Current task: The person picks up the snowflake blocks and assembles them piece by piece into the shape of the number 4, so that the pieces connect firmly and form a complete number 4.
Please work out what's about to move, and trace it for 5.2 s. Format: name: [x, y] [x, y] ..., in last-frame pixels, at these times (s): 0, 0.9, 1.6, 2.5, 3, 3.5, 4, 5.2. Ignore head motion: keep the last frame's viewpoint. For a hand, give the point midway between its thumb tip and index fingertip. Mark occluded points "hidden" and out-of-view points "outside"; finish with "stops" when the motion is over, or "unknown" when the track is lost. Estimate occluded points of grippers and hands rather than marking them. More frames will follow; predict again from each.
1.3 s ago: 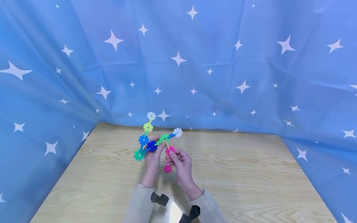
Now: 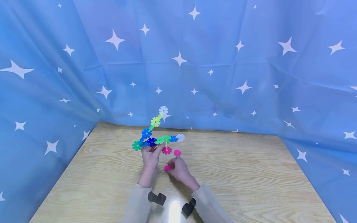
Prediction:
pink snowflake block: [167, 168] [167, 169] [190, 133] [171, 133] [169, 134] [169, 135] [169, 134] [164, 133]
right hand: [172, 169] [171, 168] [195, 132] [175, 131] [172, 136] [176, 138] [182, 127] [181, 153]

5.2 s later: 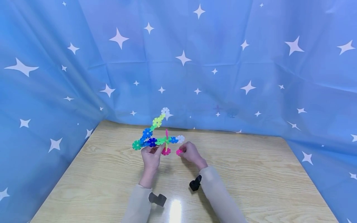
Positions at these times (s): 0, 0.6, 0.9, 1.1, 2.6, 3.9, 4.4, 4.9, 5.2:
multicolored snowflake block assembly: [156, 140] [156, 140] [156, 141] [157, 141] [159, 142] [160, 141] [161, 140] [164, 141] [169, 143]
pink snowflake block: [166, 152] [166, 152] [167, 152] [167, 153] [170, 154] [170, 156] [172, 153] [175, 156] [181, 158]
pink snowflake block: [167, 133] [166, 134] [168, 134] [168, 135] [173, 138] [173, 140] [174, 136] [176, 137] [180, 139]
pink snowflake block: [180, 152] [181, 150] [186, 134] [187, 129] [173, 131] [175, 134] [174, 129] [176, 130] [179, 132]
left hand: [167, 144] [168, 145] [169, 145] [169, 145] [173, 145] [175, 149] [174, 147] [178, 146] [179, 154]
right hand: [183, 153] [187, 148] [191, 134] [193, 128] [179, 129] [182, 133] [184, 136] [185, 143] [190, 144]

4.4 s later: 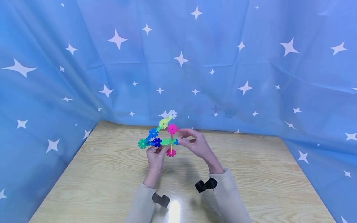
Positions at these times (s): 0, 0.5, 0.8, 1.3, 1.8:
multicolored snowflake block assembly: [160, 140] [163, 141] [167, 143] [177, 154] [179, 162]
pink snowflake block: [171, 153] [173, 156] [179, 158] [187, 168] [189, 176]
pink snowflake block: [172, 136] [174, 137] [178, 139] [186, 149] [188, 158]
pink snowflake block: [172, 129] [174, 130] [178, 132] [186, 143] [187, 151]
left hand: [172, 147] [176, 146] [177, 154] [166, 149] [180, 155]
right hand: [182, 135] [183, 143] [188, 144] [196, 155] [198, 164]

